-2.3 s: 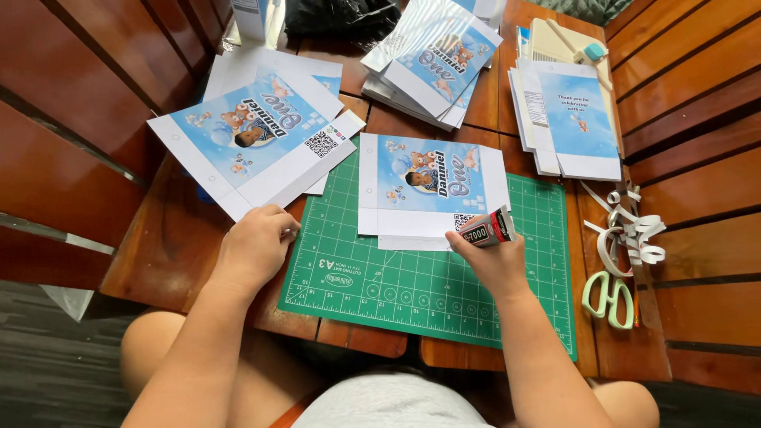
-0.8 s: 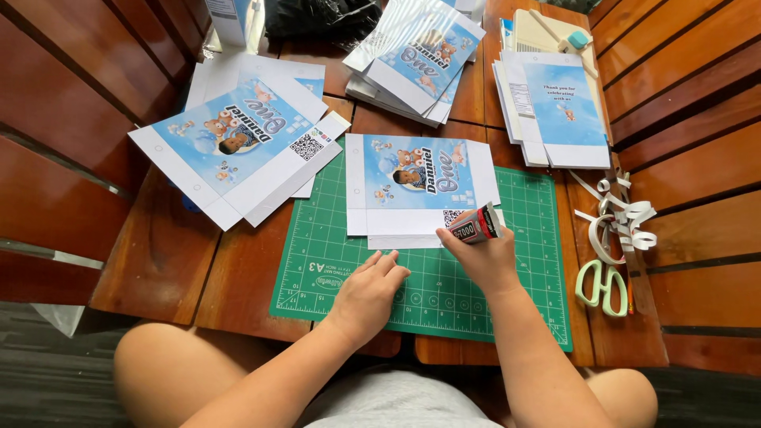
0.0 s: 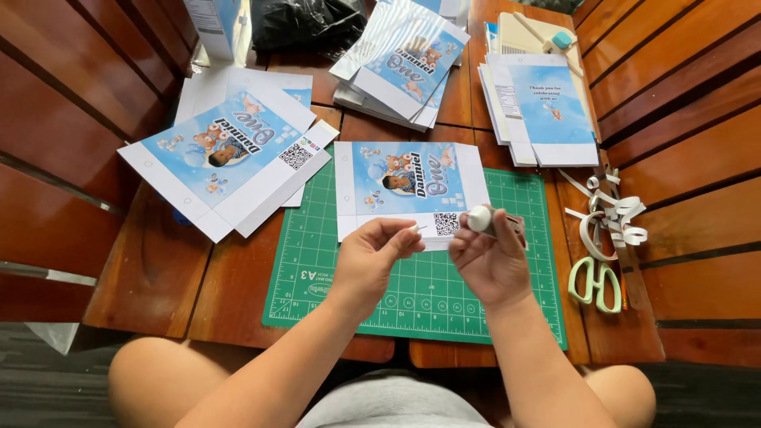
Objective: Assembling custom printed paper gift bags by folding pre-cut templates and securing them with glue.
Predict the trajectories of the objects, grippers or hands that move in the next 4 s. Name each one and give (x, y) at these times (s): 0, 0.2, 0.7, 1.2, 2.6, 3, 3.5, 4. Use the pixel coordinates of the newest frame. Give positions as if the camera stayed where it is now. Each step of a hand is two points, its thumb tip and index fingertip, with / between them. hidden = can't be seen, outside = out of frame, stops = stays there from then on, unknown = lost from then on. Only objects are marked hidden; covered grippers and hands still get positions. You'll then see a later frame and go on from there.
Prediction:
B-7000 glue tube: (493, 224) (483, 224) (488, 222) (498, 221) (485, 239) (482, 241) (486, 244) (486, 253)
small white glue cap: (413, 231) (426, 226) (429, 228) (426, 231) (421, 242) (428, 244) stops
left hand: (412, 235)/(412, 224) (427, 225)/(431, 223) (431, 227)/(435, 225) (427, 232)/(426, 232) (420, 221)/(417, 265) (433, 246)/(413, 258) (425, 243)/(428, 267) (423, 234)/(422, 273)
right hand: (505, 210)/(486, 214) (485, 215)/(468, 211) (481, 215)/(468, 211) (473, 217)/(472, 211) (465, 231)/(459, 224) (462, 236)/(454, 229) (453, 248)/(450, 234) (462, 244)/(457, 235)

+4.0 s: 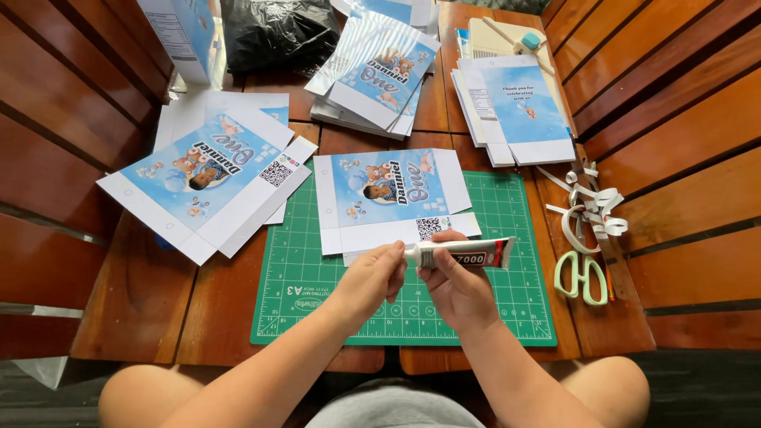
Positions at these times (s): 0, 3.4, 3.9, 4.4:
B-7000 glue tube: (465, 254) (618, 246) stops
right hand: (441, 248)/(436, 239) (628, 257)/(661, 241) (627, 257)/(656, 239) (592, 246)/(628, 234)

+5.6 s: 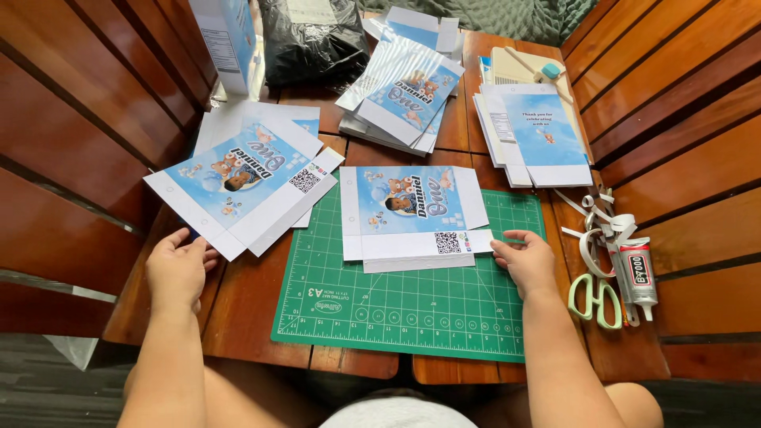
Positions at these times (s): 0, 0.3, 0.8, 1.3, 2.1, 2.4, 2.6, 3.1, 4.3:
Danniel One printed bag template: (415, 218) (412, 214) (437, 224) (442, 230) (402, 197) (292, 169) (279, 175) (272, 173) (272, 173)
Danniel One printed bag template: (243, 181) (244, 181) (249, 195) (247, 211) (253, 210) (260, 237) stops
left hand: (199, 240)/(185, 232) (205, 233)/(185, 226) (184, 240)/(173, 220) (163, 246)/(163, 223) (171, 234)/(169, 229) (162, 237)/(163, 233) stops
right hand: (494, 241)/(508, 235) (488, 246)/(502, 235) (517, 252)/(522, 236) (518, 261)/(514, 244) (485, 236)/(478, 207) (380, 192)/(377, 164) (352, 192)/(350, 166) (468, 165)/(467, 161) (528, 167)/(522, 153)

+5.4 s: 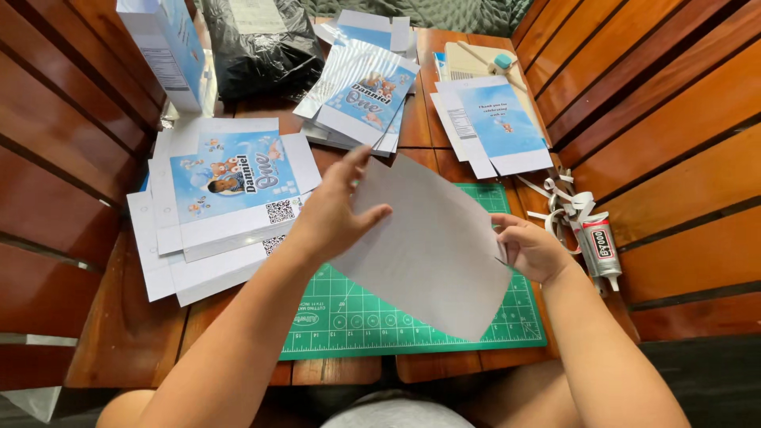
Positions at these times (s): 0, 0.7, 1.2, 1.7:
thank-you printed bag template: (419, 244) (410, 295) stops
left hand: (381, 219)/(375, 158) (372, 248)/(357, 222) (397, 246)/(397, 231) (391, 245)/(390, 239)
right hand: (496, 244)/(482, 217) (454, 260)/(452, 232) (428, 244)/(425, 235) (424, 245)/(416, 238)

